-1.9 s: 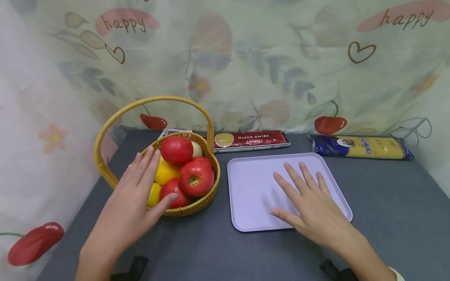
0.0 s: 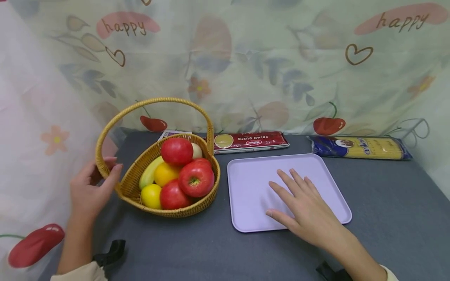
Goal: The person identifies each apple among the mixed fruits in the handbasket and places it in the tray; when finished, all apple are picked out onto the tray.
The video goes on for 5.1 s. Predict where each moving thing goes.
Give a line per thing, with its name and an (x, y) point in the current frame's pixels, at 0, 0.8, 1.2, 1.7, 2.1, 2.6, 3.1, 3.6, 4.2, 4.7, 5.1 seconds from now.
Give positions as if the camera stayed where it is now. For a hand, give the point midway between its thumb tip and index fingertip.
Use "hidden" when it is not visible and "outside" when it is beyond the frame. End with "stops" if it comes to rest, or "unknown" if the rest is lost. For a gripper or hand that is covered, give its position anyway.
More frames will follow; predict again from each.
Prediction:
red apple: (196, 180) (196, 180) (196, 180) (196, 180) (195, 180) (195, 181) (195, 181) (195, 181) (198, 179) (201, 175) (210, 167)
left hand: (122, 164) (129, 179) (128, 180) (130, 181) stops

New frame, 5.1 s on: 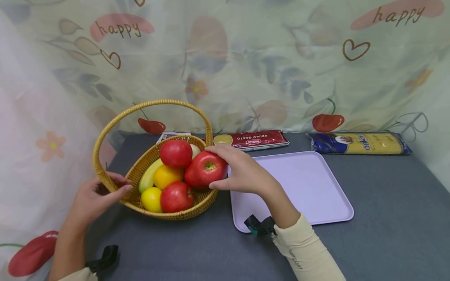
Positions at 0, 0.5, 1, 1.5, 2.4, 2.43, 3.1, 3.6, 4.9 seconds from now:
red apple: (210, 169) (220, 161) (227, 156) (233, 157) (238, 162) stops
right hand: (208, 167) (217, 160) (226, 155) (231, 155) (236, 157) (236, 157) (237, 158) (235, 147) (176, 145)

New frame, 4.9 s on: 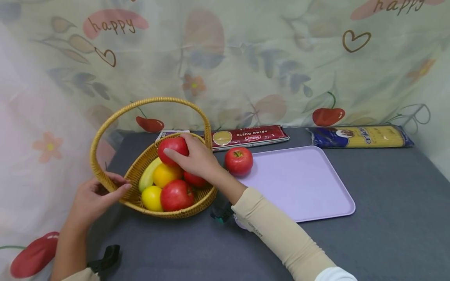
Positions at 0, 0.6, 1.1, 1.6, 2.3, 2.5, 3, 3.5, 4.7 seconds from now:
red apple: (173, 151) (172, 155) (169, 158) (168, 162) (172, 170) (176, 173) (190, 176) (202, 178) (260, 136)
right hand: (175, 144) (173, 153) (170, 158) (168, 165) (172, 175) (175, 179) (190, 184) (203, 187) (257, 141)

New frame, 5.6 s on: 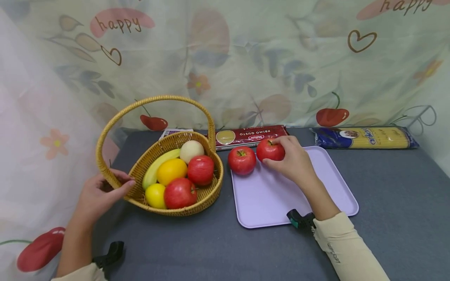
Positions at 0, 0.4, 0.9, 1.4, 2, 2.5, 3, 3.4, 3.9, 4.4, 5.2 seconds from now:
red apple: (200, 170) (200, 170) (200, 170) (200, 170) (200, 170) (196, 170) (193, 166) (191, 167) (190, 177) (180, 177) (173, 184)
right hand: (268, 151) (267, 155) (268, 157) (266, 152) (211, 168) (199, 170) (191, 166) (189, 165) (187, 173) (183, 181) (177, 189)

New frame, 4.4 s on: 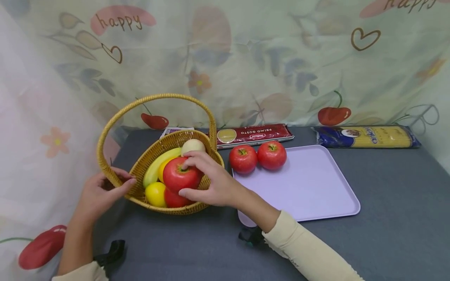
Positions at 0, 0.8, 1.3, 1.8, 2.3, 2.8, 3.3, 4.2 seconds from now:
red apple: (181, 176) (175, 183) (168, 184) (171, 186) (181, 187) (202, 179) (246, 143) (299, 127)
right hand: (184, 181) (178, 188) (172, 187) (176, 189) (187, 191) (208, 181) (248, 146) (299, 127)

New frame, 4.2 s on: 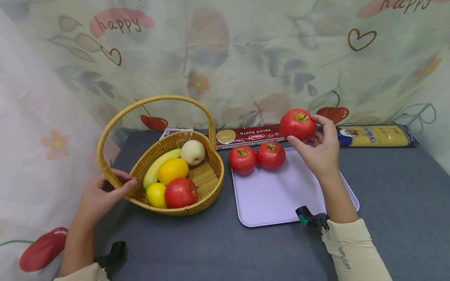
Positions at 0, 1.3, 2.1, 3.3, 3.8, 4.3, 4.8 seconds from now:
red apple: (297, 126) (300, 151) stops
right hand: (298, 127) (298, 149) (302, 141) (185, 194) (180, 187) (179, 181) (180, 181)

